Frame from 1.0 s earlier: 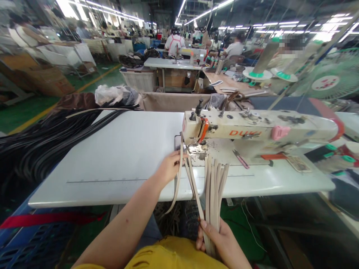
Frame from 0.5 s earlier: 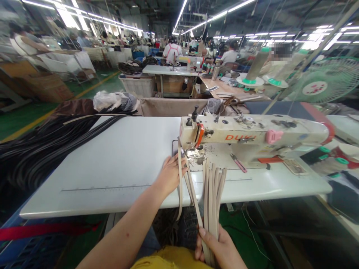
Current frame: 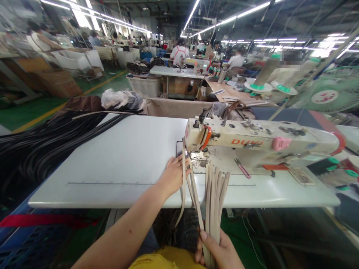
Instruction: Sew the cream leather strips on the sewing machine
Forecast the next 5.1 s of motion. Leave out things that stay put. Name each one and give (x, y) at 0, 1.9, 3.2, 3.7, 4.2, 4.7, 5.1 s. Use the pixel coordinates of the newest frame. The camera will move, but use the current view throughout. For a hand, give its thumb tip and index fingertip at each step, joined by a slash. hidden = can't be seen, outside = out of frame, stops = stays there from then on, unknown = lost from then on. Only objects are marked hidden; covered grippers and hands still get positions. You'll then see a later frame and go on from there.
bundle of cream leather strips: (214, 209) hidden (213, 210) (214, 210) (219, 213) (219, 214) (215, 209)

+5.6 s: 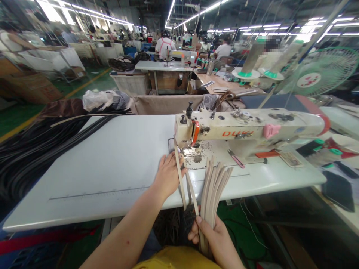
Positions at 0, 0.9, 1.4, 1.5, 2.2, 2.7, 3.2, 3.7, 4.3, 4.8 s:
bundle of cream leather strips: (210, 202) (209, 204) (209, 204) (209, 204) (208, 205) (207, 204) (205, 204) (204, 204) (203, 206) (207, 218)
cream leather strip: (191, 188) (191, 190) (190, 190) (190, 190) (191, 191) (192, 192) (191, 189) (189, 188) (188, 192) (190, 201)
right hand: (198, 215)/(196, 215) (198, 223)/(195, 219) (197, 226)/(194, 219) (197, 226)/(194, 220) (197, 226)/(194, 222) (196, 227)/(194, 222) (194, 228)/(193, 221) (192, 229)/(193, 221) (192, 231)/(191, 223) (195, 243)/(193, 233)

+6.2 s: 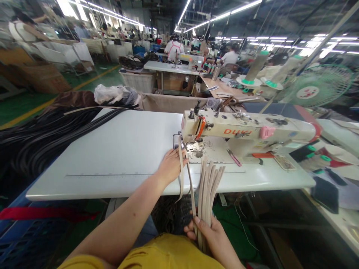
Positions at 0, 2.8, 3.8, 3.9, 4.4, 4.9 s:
bundle of cream leather strips: (206, 198) (210, 190) (206, 190) (205, 190) (201, 186) (199, 184)
right hand: (195, 217)/(193, 214) (201, 203)/(201, 209) (199, 204)/(197, 209) (198, 205)/(194, 207) (192, 197)/(189, 200) (190, 195)/(187, 198)

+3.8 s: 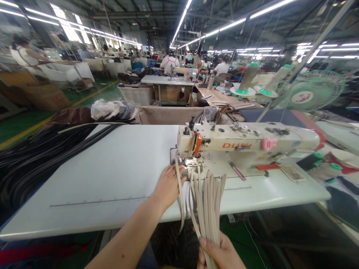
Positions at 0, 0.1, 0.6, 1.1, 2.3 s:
bundle of cream leather strips: (208, 213) (207, 213) (202, 209) (200, 206) (205, 214)
right hand: (201, 234)/(199, 238) (199, 235)/(196, 236) (192, 225)/(190, 227) (189, 222)/(187, 224) (198, 243)/(196, 250)

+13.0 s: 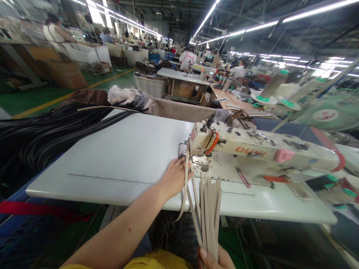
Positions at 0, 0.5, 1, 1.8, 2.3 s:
bundle of cream leather strips: hidden hidden (217, 218) (215, 211) (212, 209)
cream leather strip: (192, 209) (192, 208) (194, 191) (196, 195) hidden
cream leather strip: hidden hidden (201, 206) (199, 196) (197, 194)

